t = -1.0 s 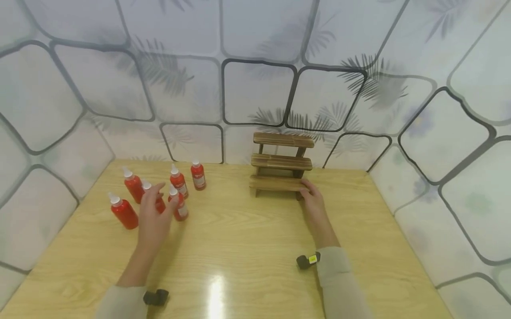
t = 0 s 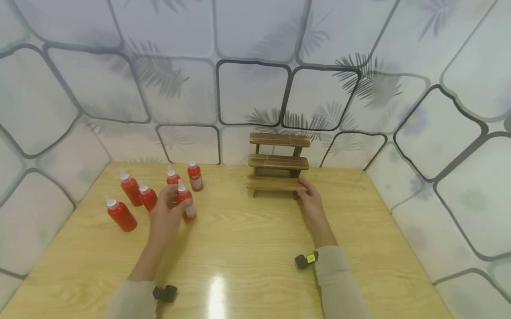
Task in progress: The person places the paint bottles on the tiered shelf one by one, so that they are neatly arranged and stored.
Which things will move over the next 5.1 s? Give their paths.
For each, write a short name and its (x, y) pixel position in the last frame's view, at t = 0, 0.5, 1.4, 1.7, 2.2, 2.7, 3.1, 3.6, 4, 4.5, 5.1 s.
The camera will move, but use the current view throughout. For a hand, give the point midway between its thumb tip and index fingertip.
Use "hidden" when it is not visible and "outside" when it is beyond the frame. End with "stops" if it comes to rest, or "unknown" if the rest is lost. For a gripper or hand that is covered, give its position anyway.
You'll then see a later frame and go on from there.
red paint bottle: (186, 204) (220, 187) (278, 146) (292, 134) (299, 126) stops
left hand: (186, 192) (222, 177) (283, 133) (295, 120) (304, 113) (308, 111) (305, 112) (288, 123) (268, 139) (224, 158) (165, 182)

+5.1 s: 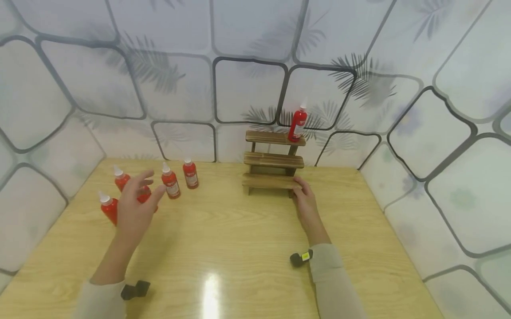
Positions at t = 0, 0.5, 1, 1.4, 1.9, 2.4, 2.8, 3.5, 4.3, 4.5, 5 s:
red paint bottle: (111, 209) (111, 209) (116, 212) (123, 214) (169, 199) (212, 171) (241, 147) (270, 124) (280, 123) stops
left hand: (160, 179) (101, 195) (111, 198) (117, 201) (167, 187) (211, 158) (244, 134) (274, 111) (285, 109) (283, 110) (258, 120)

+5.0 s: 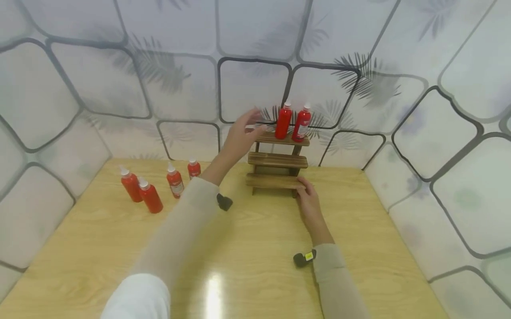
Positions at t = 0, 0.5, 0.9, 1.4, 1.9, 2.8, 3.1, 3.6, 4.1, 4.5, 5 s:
red paint bottle: (151, 197) (151, 197) (151, 197) (151, 197) (152, 195) (161, 193) (178, 187) (208, 172) (242, 148) (258, 127) (265, 120)
left hand: (263, 118) (211, 151) (173, 181) (141, 188) (146, 186) (155, 184) (175, 179) (205, 162) (243, 137) (260, 116) (268, 107)

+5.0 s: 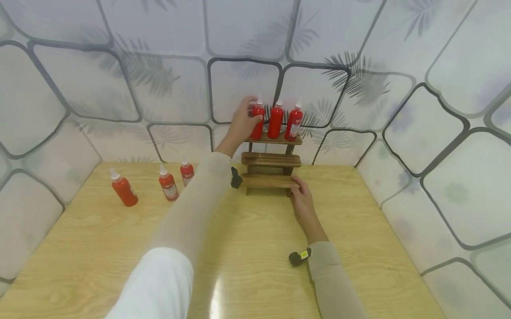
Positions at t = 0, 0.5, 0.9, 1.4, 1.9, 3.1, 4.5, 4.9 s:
red paint bottle: (168, 185) (168, 185) (168, 185) (168, 185) (168, 185) (169, 183) (231, 167) (259, 153)
left hand: (259, 108) (257, 111) (242, 124) (207, 157) (151, 180) (166, 174) (231, 156) (263, 143)

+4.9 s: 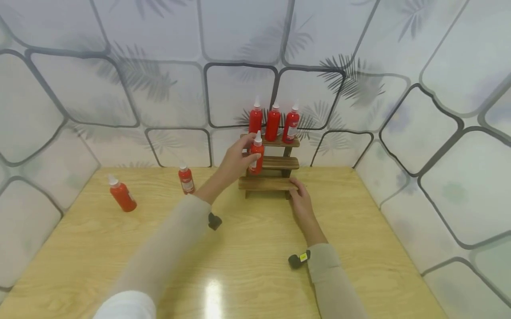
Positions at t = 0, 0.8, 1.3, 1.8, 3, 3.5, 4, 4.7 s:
red paint bottle: (256, 155) (287, 148) stops
red paint bottle: (186, 180) (186, 180) (186, 180) (186, 180) (186, 180) (185, 179) (186, 179) (205, 173)
left hand: (260, 145) (290, 136) (293, 138) (275, 143) (177, 171) (184, 170) (185, 170) (203, 162)

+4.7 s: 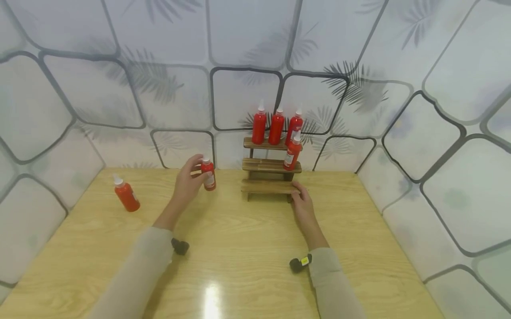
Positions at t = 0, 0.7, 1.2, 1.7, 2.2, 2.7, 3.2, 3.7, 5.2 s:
red paint bottle: (208, 175) (256, 154) (273, 150) stops
red paint bottle: (126, 196) (126, 196) (126, 196) (126, 196) (126, 196) (126, 196) (126, 196) (126, 196) (155, 187)
left hand: (207, 164) (257, 144) (276, 141) (279, 140) (259, 148) (210, 165) (154, 176) (116, 182) (150, 175)

